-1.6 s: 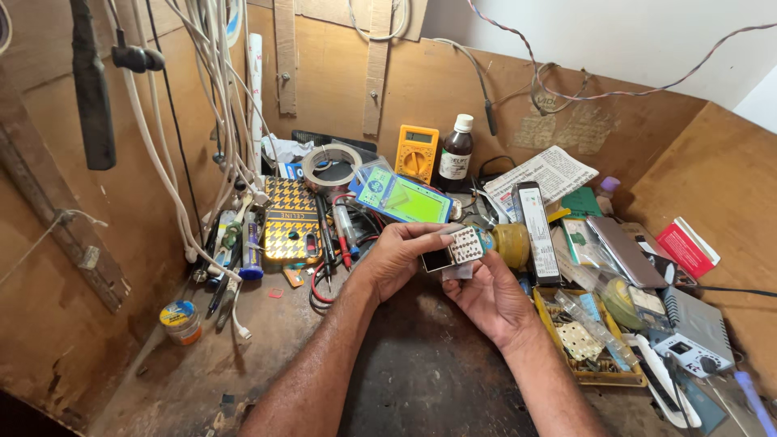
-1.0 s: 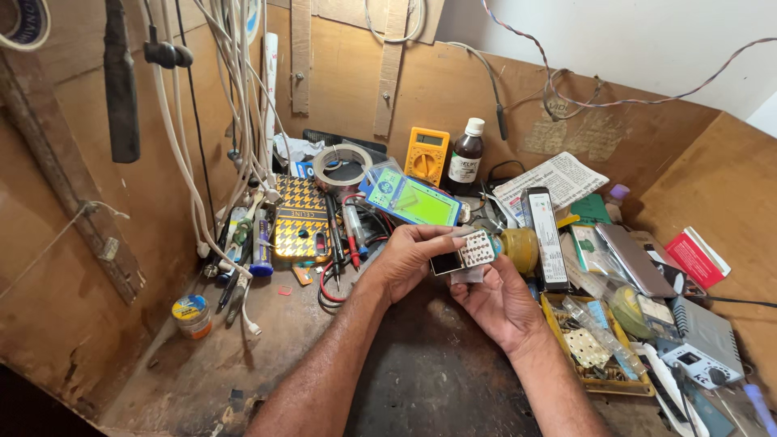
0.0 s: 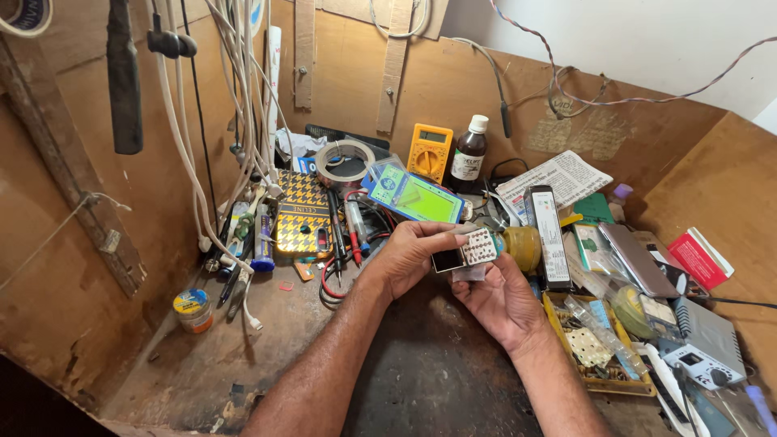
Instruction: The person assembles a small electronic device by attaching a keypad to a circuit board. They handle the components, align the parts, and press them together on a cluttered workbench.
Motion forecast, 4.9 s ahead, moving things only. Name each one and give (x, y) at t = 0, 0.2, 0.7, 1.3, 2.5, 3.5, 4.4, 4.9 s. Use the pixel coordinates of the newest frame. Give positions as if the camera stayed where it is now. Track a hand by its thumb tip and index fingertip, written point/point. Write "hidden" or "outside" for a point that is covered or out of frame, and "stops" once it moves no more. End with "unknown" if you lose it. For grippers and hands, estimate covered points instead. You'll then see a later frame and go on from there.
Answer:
left hand: (460, 238)/(468, 230) (460, 239)/(470, 230) (460, 238)/(468, 230) (460, 239)/(470, 230) (459, 239)/(469, 229) (459, 238)/(469, 229) (451, 226)/(465, 222) (475, 246)/(462, 228)

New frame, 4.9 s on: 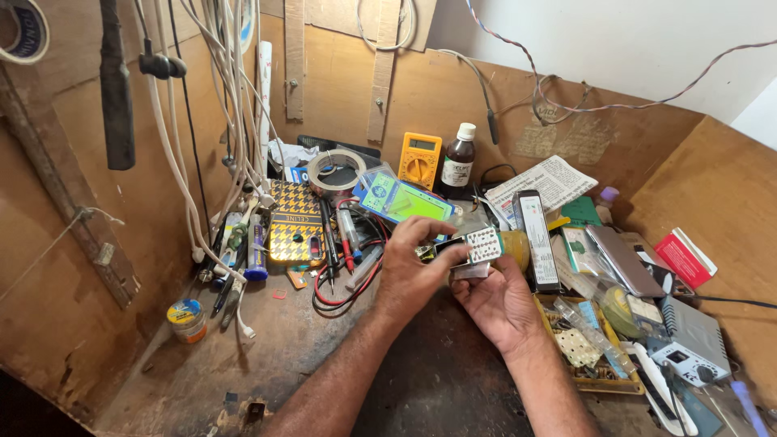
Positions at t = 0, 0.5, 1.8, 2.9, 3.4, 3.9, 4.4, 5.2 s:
phone circuit board with screen and white keypad: (466, 248) (464, 248) (464, 248) (463, 249) (465, 247) (454, 239) (448, 240) (453, 242)
small clear plastic bag: (471, 269) (475, 266) (475, 269) (475, 269) (477, 267) (468, 262) (470, 242) (477, 240)
black phone battery: hidden hidden hidden hidden hidden (478, 279) (461, 298) (461, 298)
left hand: (464, 249)/(451, 232) (476, 266)/(458, 231) (466, 263)/(460, 231) (472, 269)/(454, 220) (468, 265)/(458, 221) (453, 259)/(448, 207) (429, 249)/(446, 205) (443, 253)/(444, 245)
right hand: (498, 251)/(468, 249) (496, 254)/(475, 248) (494, 253)/(475, 245) (499, 253)/(469, 246) (497, 253)/(474, 241) (492, 248)/(468, 246) (490, 252)/(481, 253) (481, 262)/(478, 251)

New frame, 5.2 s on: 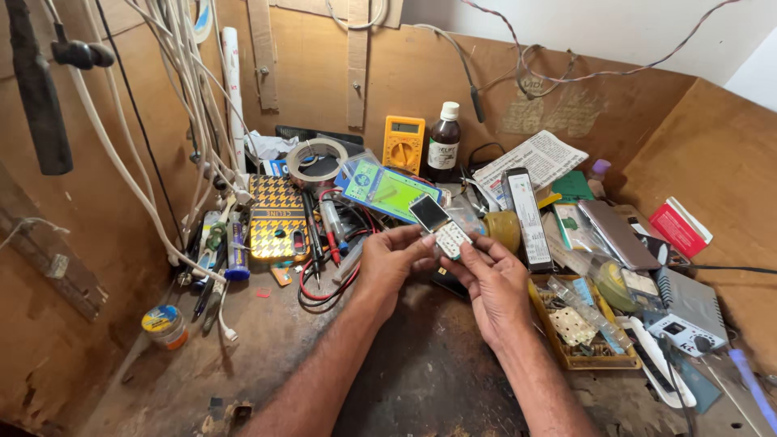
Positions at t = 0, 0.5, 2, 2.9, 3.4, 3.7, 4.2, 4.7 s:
phone circuit board with screen and white keypad: (439, 227) (439, 236) (443, 239) (439, 236) (424, 231) (425, 236) (426, 238) (415, 224)
small clear plastic bag: (464, 223) (463, 234) (468, 235) (465, 230) (440, 243) (445, 244) (448, 244) (459, 235)
left hand: (429, 239)/(430, 230) (429, 246)/(429, 233) (430, 248)/(432, 233) (428, 234)/(431, 234) (420, 224)/(435, 232) (416, 225)/(436, 225) (416, 224)/(435, 228) (413, 214)/(423, 226)
right hand: (468, 246)/(465, 234) (460, 249)/(452, 248) (459, 250)/(451, 244) (459, 245)/(454, 236) (447, 250)/(444, 242) (458, 246)/(452, 240) (461, 245)/(455, 240) (479, 239)/(472, 238)

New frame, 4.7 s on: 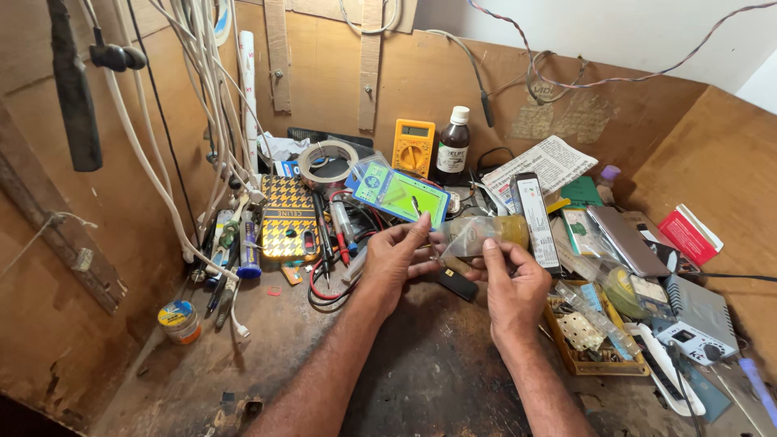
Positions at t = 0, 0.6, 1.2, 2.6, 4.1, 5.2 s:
phone circuit board with screen and white keypad: (425, 228) (402, 228) (384, 218) (431, 233) (375, 216) (373, 214)
small clear plastic bag: (469, 239) (460, 246) (425, 266) (448, 288) (441, 283) (508, 238)
left hand: (423, 218)/(432, 230) (399, 207)/(403, 220) (394, 205)/(379, 203) (424, 226)/(423, 204) (360, 209)/(371, 194) (359, 210)/(366, 191)
right hand: (489, 244)/(481, 243) (478, 249)/(471, 241) (430, 279)/(438, 252) (467, 249)/(468, 248) (497, 250)/(497, 254) (496, 233)/(501, 228)

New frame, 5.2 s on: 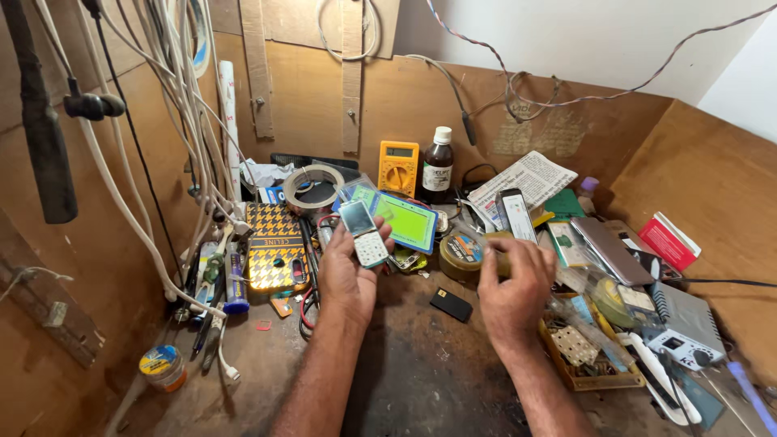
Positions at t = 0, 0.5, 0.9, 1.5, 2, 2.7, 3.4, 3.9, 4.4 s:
phone circuit board with screen and white keypad: (363, 234) (390, 236) (407, 244) (422, 247) (426, 247) (421, 244) stops
small clear plastic bag: (498, 252) (474, 263) stops
long clear plastic packet: (589, 334) (589, 334) (589, 334) (588, 305) (601, 279) (579, 274) stops
loose white keypad membrane: (574, 346) (574, 346) (574, 346) (574, 346) (574, 346) (572, 332) (595, 302) (564, 306) (564, 306)
left hand: (349, 231)/(354, 212) (381, 233)/(386, 213) (393, 238)/(401, 220) (410, 238)/(420, 217) (413, 238)/(426, 216) (407, 238)/(417, 214) stops
right hand: (486, 248)/(490, 242) (521, 277)/(519, 255) (583, 294)/(580, 287) (579, 319)/(590, 312) (610, 294)/(621, 291) (569, 337)/(594, 337) (596, 303)/(611, 299) (574, 346)/(592, 341) (575, 351)/(591, 341)

